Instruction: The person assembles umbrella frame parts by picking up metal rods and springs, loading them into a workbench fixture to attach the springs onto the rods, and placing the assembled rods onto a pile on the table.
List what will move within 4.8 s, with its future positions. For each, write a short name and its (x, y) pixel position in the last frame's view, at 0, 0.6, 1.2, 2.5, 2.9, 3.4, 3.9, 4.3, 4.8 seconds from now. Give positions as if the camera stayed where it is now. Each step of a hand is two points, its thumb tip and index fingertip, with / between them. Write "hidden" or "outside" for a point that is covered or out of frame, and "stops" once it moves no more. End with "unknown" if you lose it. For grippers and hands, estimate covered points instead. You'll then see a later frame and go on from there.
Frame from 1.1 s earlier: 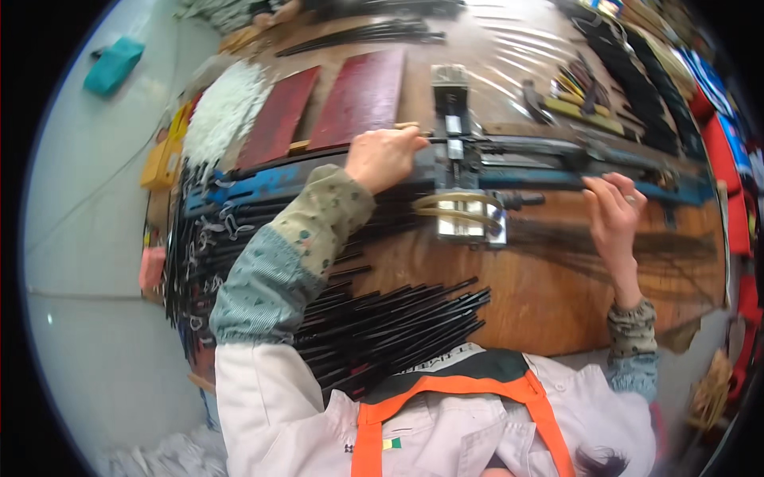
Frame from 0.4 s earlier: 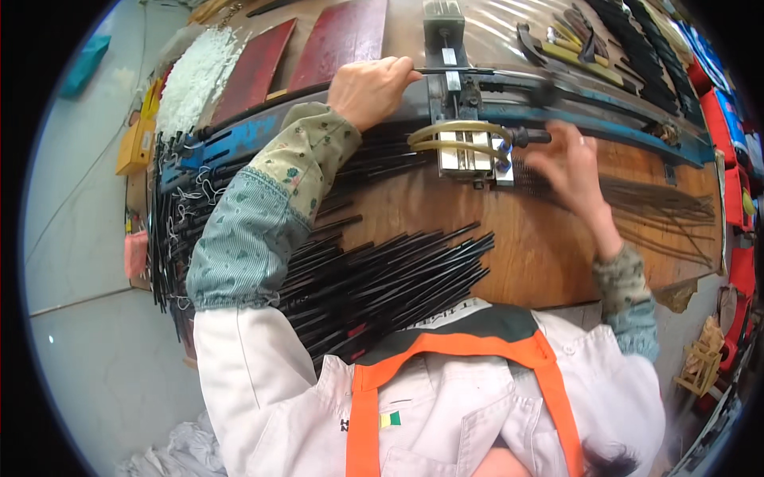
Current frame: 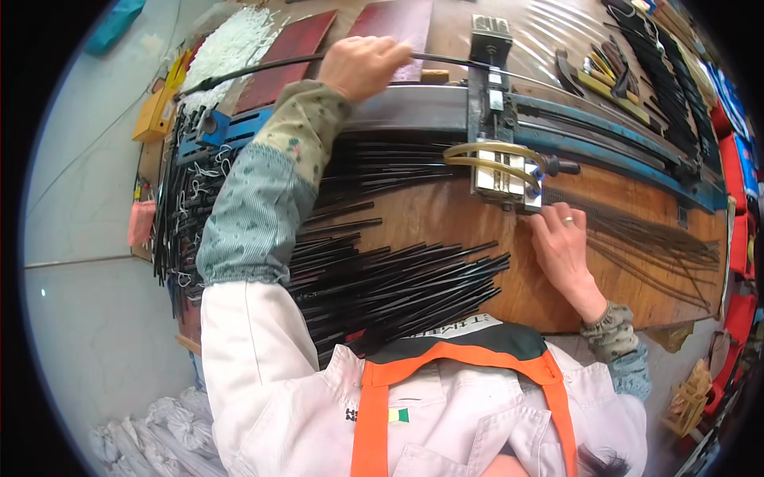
black umbrella shaft rod: (328, 56) (259, 47) stops
black umbrella shaft rod: hidden (309, 190) (341, 230) (450, 96) (349, 97) (312, 13) (254, 92) (292, 97) (323, 94)
long thin metal spring wire: hidden hidden (620, 261) (644, 172) (641, 161) (639, 135) (562, 102) (590, 102) (594, 119)
left hand: (403, 59)/(406, 48) (425, 185)/(425, 182) (465, 245)/(463, 230) (528, 145)/(560, 135) (470, 119)/(509, 100) (336, 11)/(329, 0) (262, 87)/(258, 72) (342, 90)/(342, 77) (447, 93)/(442, 87)
right hand: (542, 230)/(535, 220) (546, 216)/(545, 206) (528, 239)/(534, 231) (599, 168)/(614, 145) (602, 173)/(620, 148) (559, 106)/(556, 99) (445, 85)/(454, 80) (632, 128)/(633, 124) (652, 144)/(656, 145)

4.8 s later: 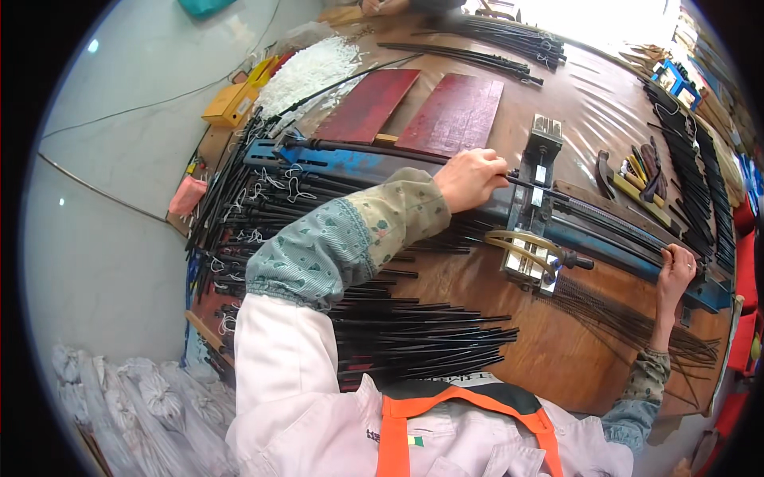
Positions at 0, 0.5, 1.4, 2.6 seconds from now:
black umbrella shaft rod: (403, 154) (422, 163) (413, 137) (366, 97)
left hand: (502, 181)/(499, 175) (494, 175)/(493, 168) (459, 143)/(469, 135) (505, 316)/(505, 305)
right hand: (668, 248)/(672, 249) (612, 268)/(613, 258) (542, 312)/(552, 298) (543, 317)/(547, 315)

